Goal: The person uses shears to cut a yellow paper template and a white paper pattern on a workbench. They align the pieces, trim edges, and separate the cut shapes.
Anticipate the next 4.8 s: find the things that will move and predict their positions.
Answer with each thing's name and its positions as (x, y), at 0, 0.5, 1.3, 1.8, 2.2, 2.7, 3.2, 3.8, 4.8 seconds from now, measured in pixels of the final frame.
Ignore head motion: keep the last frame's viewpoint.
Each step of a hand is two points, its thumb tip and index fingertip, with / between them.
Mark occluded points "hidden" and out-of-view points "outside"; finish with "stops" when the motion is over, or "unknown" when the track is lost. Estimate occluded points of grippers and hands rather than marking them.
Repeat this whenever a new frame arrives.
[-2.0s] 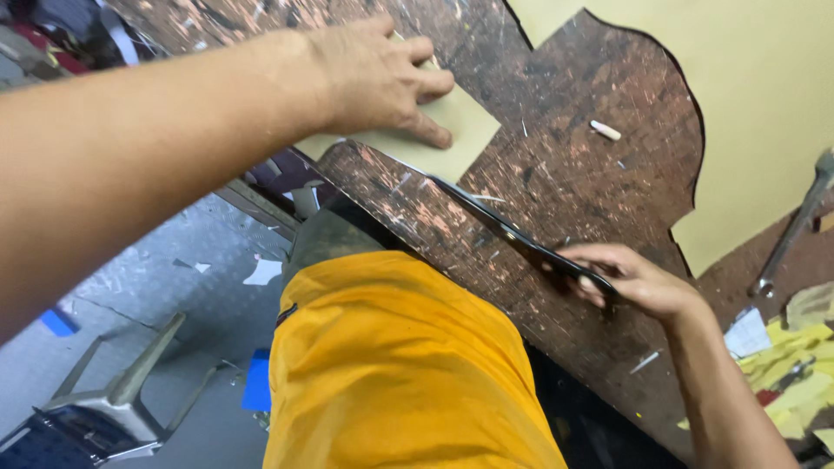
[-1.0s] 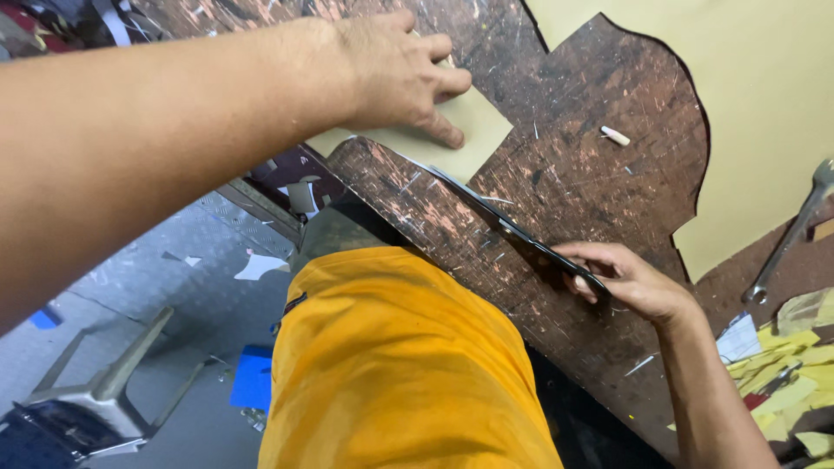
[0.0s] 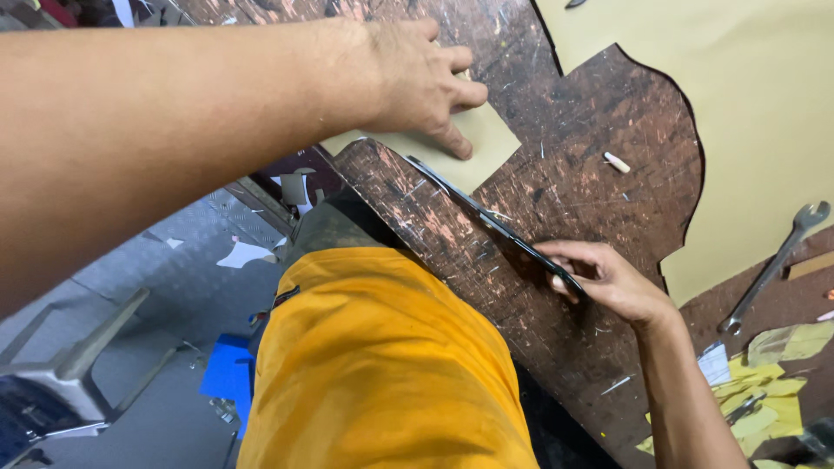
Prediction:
large black shears: (498, 225) (487, 221) (484, 217) (482, 211) (486, 209) (488, 205) (503, 214) (497, 198) (511, 190)
left hand: (411, 126)/(462, 161) (388, 133)/(454, 163) (384, 139)/(455, 166) (388, 135)/(457, 165) (386, 135)/(456, 166) (371, 134)/(455, 167) (374, 130)/(459, 158) (379, 142)/(459, 163) (332, 117)/(380, 115)
right hand: (557, 286)/(535, 254) (542, 280)/(522, 246) (541, 271)/(520, 238) (542, 267)/(520, 233) (547, 264)/(524, 231) (551, 252)/(526, 223) (568, 259)/(541, 230) (571, 235)/(540, 209) (582, 231)/(553, 209)

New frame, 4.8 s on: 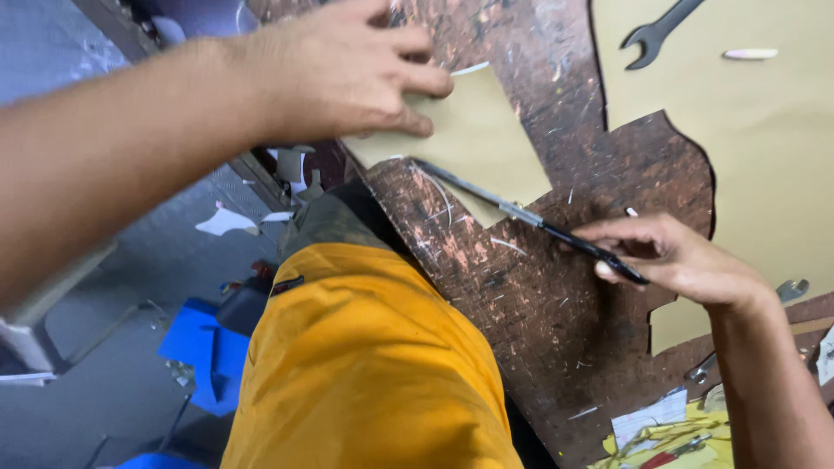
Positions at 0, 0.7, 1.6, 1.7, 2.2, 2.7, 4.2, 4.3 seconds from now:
large black shears: (532, 219) (515, 226) (497, 225) (500, 220) (514, 211) (524, 210) (539, 149) (537, 146)
left hand: (380, 118)/(427, 125) (360, 114)/(422, 137) (355, 119)/(421, 139) (358, 120)/(417, 140) (354, 123)/(413, 144) stops
right hand: (596, 274)/(570, 246) (581, 281)/(546, 268) (546, 283)/(522, 255) (555, 275)/(530, 246) (584, 263)/(554, 232) (597, 262)/(558, 231) (638, 175)/(597, 148) (632, 169)/(592, 139)

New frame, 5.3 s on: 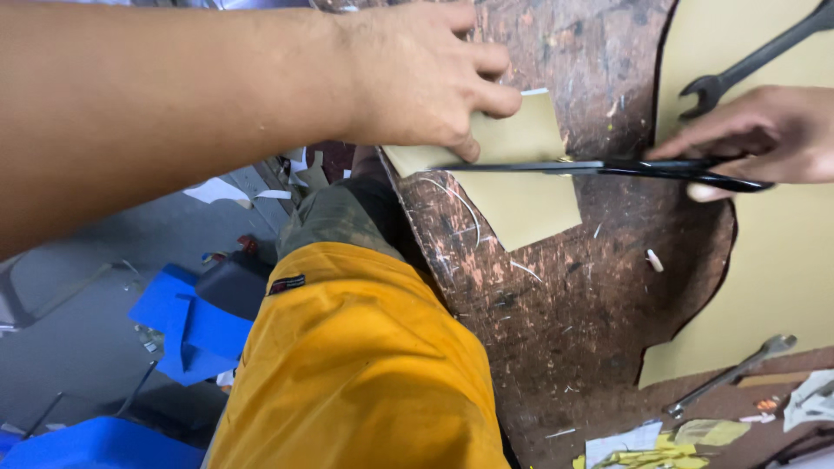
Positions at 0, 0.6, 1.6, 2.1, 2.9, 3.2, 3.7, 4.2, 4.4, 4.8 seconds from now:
large black shears: (593, 167) (570, 162) (570, 196) (566, 163) (556, 150) (553, 151) (548, 148) (535, 263) (545, 275) (520, 272)
left hand: (410, 115)/(464, 148) (410, 115)/(461, 153) (396, 128)/(468, 155) (400, 117)/(468, 147) (399, 118)/(463, 148) (406, 117)/(466, 147) (418, 115)/(466, 147) (428, 120)/(467, 154) (415, 122)/(465, 155) (401, 141)/(465, 153)
right hand: (693, 199)/(651, 164) (674, 196)/(636, 165) (667, 228)/(630, 217) (672, 194)/(628, 166) (659, 176)/(621, 145) (655, 174)/(618, 145) (657, 168)/(616, 142) (625, 299)/(574, 258) (604, 343)/(577, 301) (557, 341)/(545, 302)

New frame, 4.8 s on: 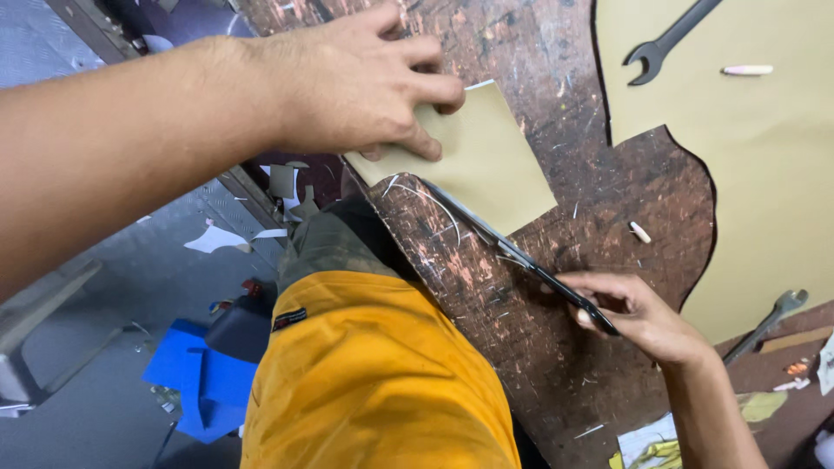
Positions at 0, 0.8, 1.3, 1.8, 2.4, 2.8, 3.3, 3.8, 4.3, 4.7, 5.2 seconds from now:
large black shears: (521, 258) (527, 317) (528, 324) (541, 301) (518, 268) (512, 216) (471, 141) (546, 222) (653, 303) (691, 272) (685, 264)
U-shaped pattern piece, tan with a white back: (463, 150) (447, 167) (404, 10) outside outside outside (289, 82) (413, 13) (598, 118) (572, 127) (523, 155)
left hand: (370, 158)/(430, 156) (422, 132)/(487, 78) outside outside outside (187, 100)/(182, 99) (291, 45)/outside (376, 45)/outside (536, 58)/outside (473, 95)/outside (484, 146)/(495, 67)
right hand: (573, 318)/(553, 282) (582, 385)/(536, 365) (570, 395)/(525, 363) (557, 383)/(522, 342) (532, 347)/(503, 311) (520, 295)/(500, 262) (489, 217)/(471, 193) (547, 313)/(521, 274) (638, 366)/(613, 328) (670, 343)/(638, 304) (667, 342)/(636, 306)

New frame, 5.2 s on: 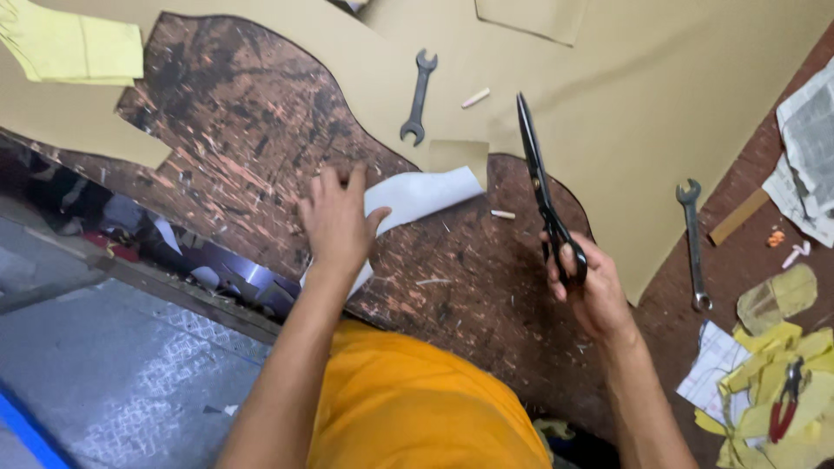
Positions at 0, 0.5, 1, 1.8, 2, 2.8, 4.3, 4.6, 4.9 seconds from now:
large black shears: (542, 195) (555, 214) (519, 212) (424, 237) (419, 227) (420, 239) (434, 272) (424, 255) (417, 238)
U-shaped pattern piece, tan with a white back: (397, 199) (353, 183) (305, 145) (325, 143) (324, 144) (332, 151) (341, 162) stops
left hand: (381, 209)/(357, 170) (333, 192)/(327, 156) (408, 197)/(392, 153) (327, 161)/(317, 144) (323, 159)/(315, 143) (329, 158)/(314, 142) (323, 155)/(320, 137) (306, 165)/(319, 146) (330, 158)/(319, 133)
right hand: (568, 248)/(545, 240) (575, 267)/(553, 254) (542, 270)/(521, 259) (462, 274)/(446, 277) (458, 263)/(444, 263) (459, 271)/(442, 277) (482, 292)/(450, 307) (469, 284)/(440, 292) (452, 271)/(436, 277)

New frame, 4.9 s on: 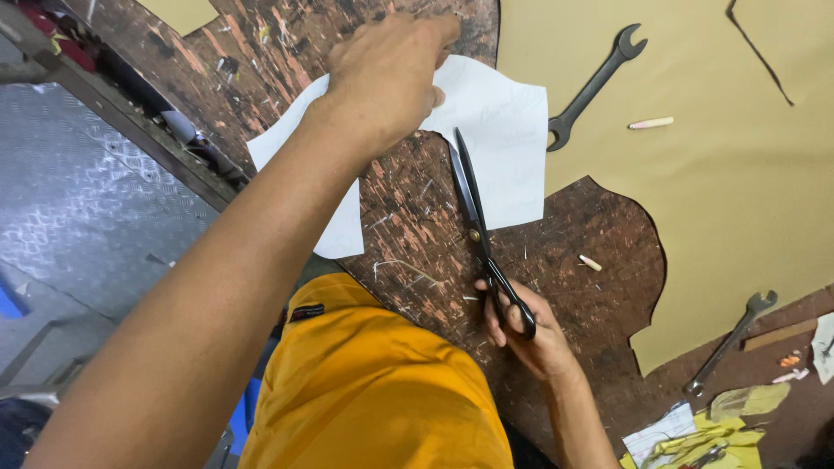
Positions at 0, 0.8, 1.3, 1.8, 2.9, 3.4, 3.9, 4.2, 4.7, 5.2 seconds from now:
large black shears: (482, 240) (498, 236) (500, 235) (501, 233) (514, 219) (526, 213) (542, 197) (553, 185) (557, 166) (566, 156)
left hand: (437, 93)/(442, 51) (444, 108)/(450, 34) (444, 108)/(449, 32) (442, 110)/(447, 41) (436, 114)/(440, 44) (433, 116)/(436, 57) (431, 116)/(434, 55) (431, 120)/(431, 59) (424, 120)/(430, 57) (431, 116)/(437, 59)
right hand: (513, 309)/(478, 288) (530, 302)/(506, 278) (533, 301)/(509, 281) (537, 295)/(513, 274) (557, 279)/(536, 255) (575, 265)/(554, 243) (601, 246)/(579, 214) (619, 229)/(596, 200) (638, 197)/(604, 171) (660, 184)/(623, 159)

